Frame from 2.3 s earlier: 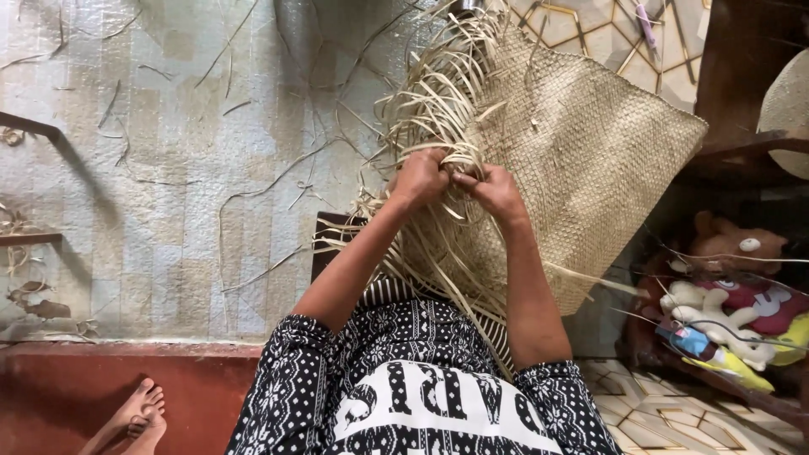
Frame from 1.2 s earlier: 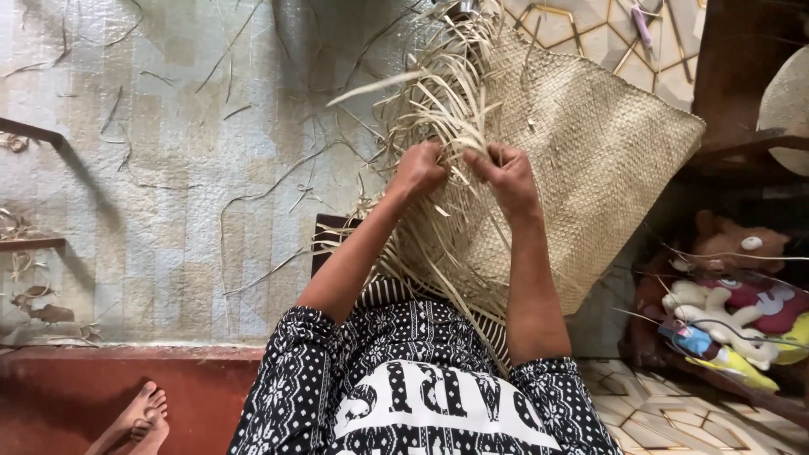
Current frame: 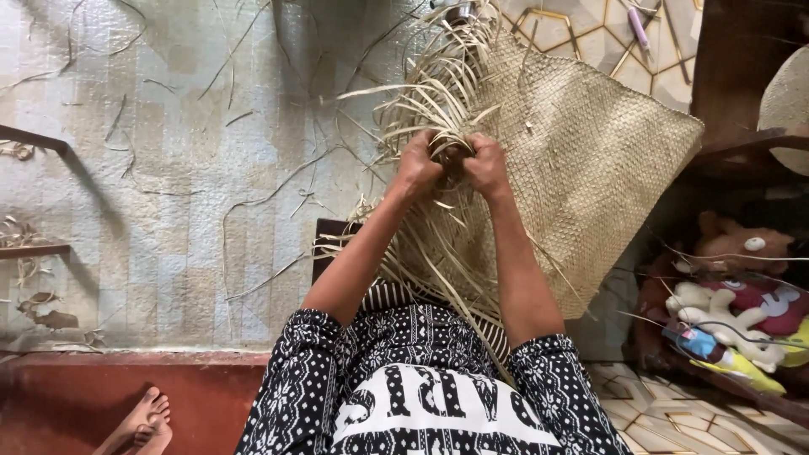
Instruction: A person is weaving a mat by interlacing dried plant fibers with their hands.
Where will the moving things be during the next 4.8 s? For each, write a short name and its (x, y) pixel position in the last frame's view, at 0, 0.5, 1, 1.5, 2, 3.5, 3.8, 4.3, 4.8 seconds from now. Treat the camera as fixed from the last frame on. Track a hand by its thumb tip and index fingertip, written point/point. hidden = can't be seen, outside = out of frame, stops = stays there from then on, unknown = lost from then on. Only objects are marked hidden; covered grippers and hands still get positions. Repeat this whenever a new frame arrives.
left hand: (451, 163)/(449, 146) (449, 164)/(443, 146) (447, 156)/(450, 150) (369, 39)/(370, 47) (430, 127)/(437, 108) (448, 169)/(457, 172) (446, 171)/(454, 157) (465, 156)/(453, 180) (472, 172)/(450, 172)
right hand: (461, 161)/(451, 151) (459, 174)/(471, 154) (450, 205)/(465, 186) (486, 302)/(497, 289) (516, 226)/(539, 238) (461, 167)/(459, 164) (463, 169)/(464, 165) (459, 191)/(454, 184) (484, 155)/(477, 151)

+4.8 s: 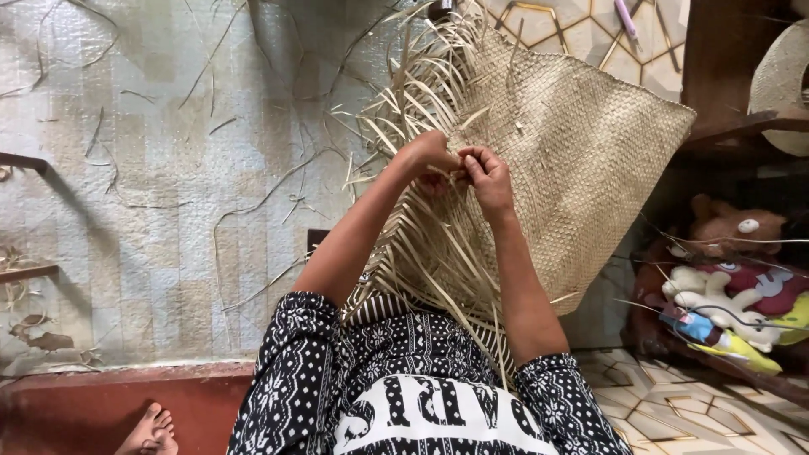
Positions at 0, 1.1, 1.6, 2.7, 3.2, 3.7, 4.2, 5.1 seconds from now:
left hand: (458, 175)/(436, 175) (381, 201)/(380, 213) (323, 220)/(331, 216) (294, 236)/(294, 243) (211, 257)/(215, 252) (277, 200)/(285, 203) (390, 218)/(380, 207) (253, 258)/(258, 252)
right hand: (467, 158)/(460, 153) (440, 161)/(444, 159) (445, 160)/(450, 159) (442, 161)/(448, 162) stops

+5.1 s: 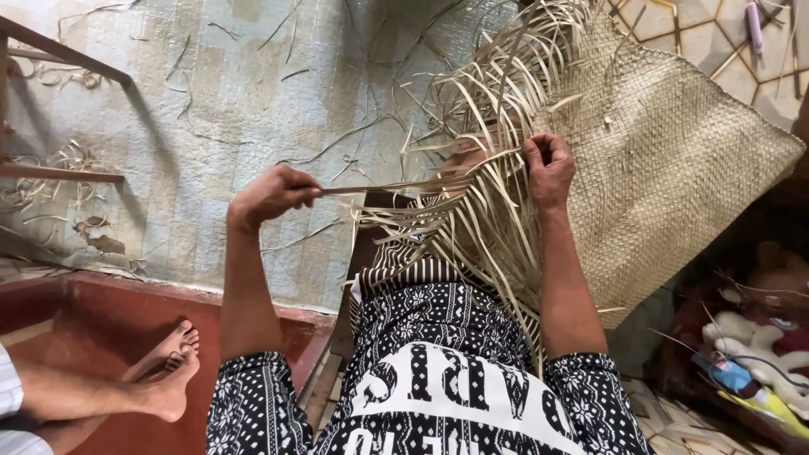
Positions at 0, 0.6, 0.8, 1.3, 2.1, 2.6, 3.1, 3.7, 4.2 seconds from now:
woven straw mat with loose fiber ends: (613, 166) (610, 168) (611, 169) (610, 166) (619, 162) (629, 167) (640, 167) (632, 171) (631, 170)
left hand: (319, 197)/(324, 192) (357, 151)/(363, 150) (361, 154)/(366, 150) (363, 166)/(369, 157) (367, 198)/(372, 187) (370, 217)/(379, 206) (328, 187)/(331, 179) (119, 199)/(127, 197) (391, 173)/(391, 175)
right hand: (521, 141)/(528, 143) (519, 142)/(526, 145) (520, 142)/(527, 145) (529, 140)/(534, 139) (363, 158)/(356, 151) (360, 171)/(357, 166) (339, 206)/(335, 199) (344, 211)/(344, 211) (347, 221)/(351, 218)

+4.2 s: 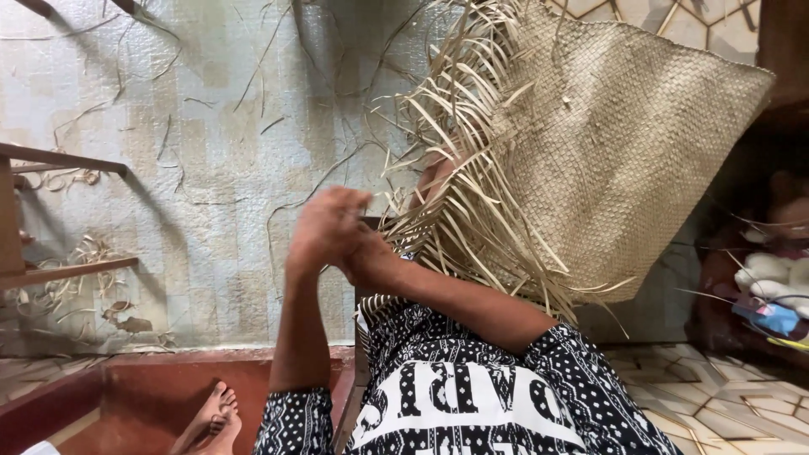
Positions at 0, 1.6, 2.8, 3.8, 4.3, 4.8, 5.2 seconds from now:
woven straw mat with loose fiber ends: (583, 144) (572, 151) (573, 156) (592, 167) (592, 167) (574, 174) (582, 173)
long dried fiber strip: hidden hidden hidden (626, 181) (621, 214) (631, 223) (642, 226)
left hand: (356, 202)/(360, 204) (504, 206)/(508, 177) (500, 208)/(509, 181) (555, 194)/(559, 201) (531, 234)/(532, 201) (508, 270)/(511, 250) (503, 266)/(506, 252)
right hand: (331, 255)/(334, 251) (616, 339)/(619, 338) unknown

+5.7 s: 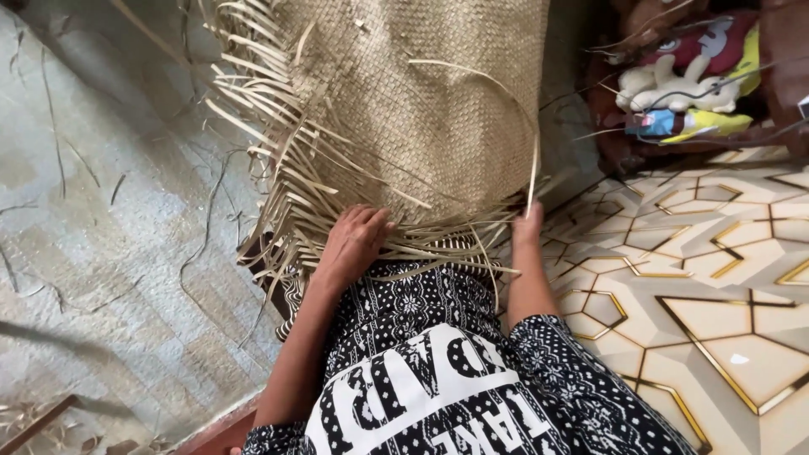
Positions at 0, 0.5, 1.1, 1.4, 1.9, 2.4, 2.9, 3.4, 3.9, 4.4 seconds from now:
long dried fiber strip: (526, 114) (541, 131) (558, 133) (553, 137) (565, 188) (569, 199) (519, 182) (471, 172) (468, 168) (488, 151)
left hand: (391, 226)/(389, 212) (395, 227)/(392, 215) (395, 227)/(394, 212) (394, 227)/(394, 213) (398, 225)/(397, 216) (408, 222)/(409, 211) (464, 165)/(459, 150) (450, 169)/(451, 165) (444, 170)/(442, 173) (429, 165)/(432, 181)
right hand: (536, 187)/(526, 181) (621, 178)/(626, 173) (679, 153)/(679, 153) (676, 154)/(678, 155) (637, 144)/(645, 141) (584, 143)/(591, 144) (492, 174)/(501, 173) (469, 185)/(469, 178) (466, 179)/(468, 181) (455, 193)/(455, 189)

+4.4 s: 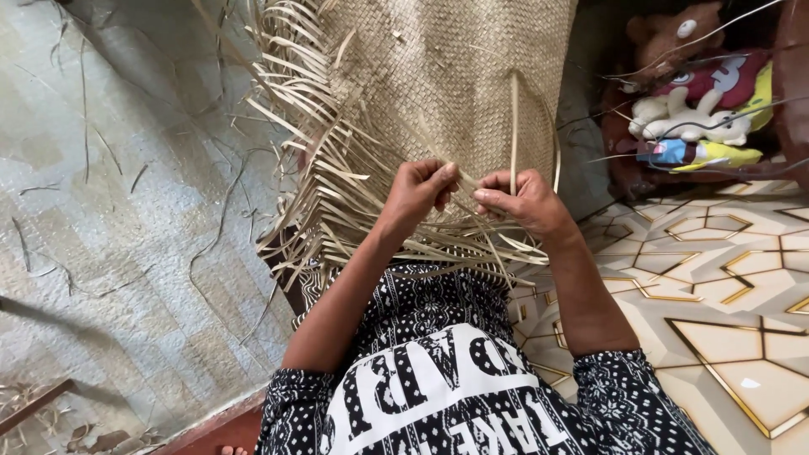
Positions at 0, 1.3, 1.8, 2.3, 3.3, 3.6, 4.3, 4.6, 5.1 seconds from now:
long dried fiber strip: (513, 158) (564, 158) (614, 109) (562, 131) hidden hidden hidden hidden hidden
left hand: (454, 168)/(455, 184) (466, 175)/(473, 164) (291, 109)/(306, 115) (375, 145)/(381, 133) (380, 166)/(387, 155) (345, 155)/(351, 140) (504, 191)/(504, 170) (478, 177)/(487, 177) (488, 216)/(481, 210)
right hand: (477, 197)/(477, 193) (467, 200)/(473, 195) (534, 206)/(527, 205) (555, 176)/(552, 176) (530, 215)/(522, 217) (586, 219)/(574, 215) (536, 177)/(533, 169) (496, 167)/(494, 164) (491, 210)/(488, 205)

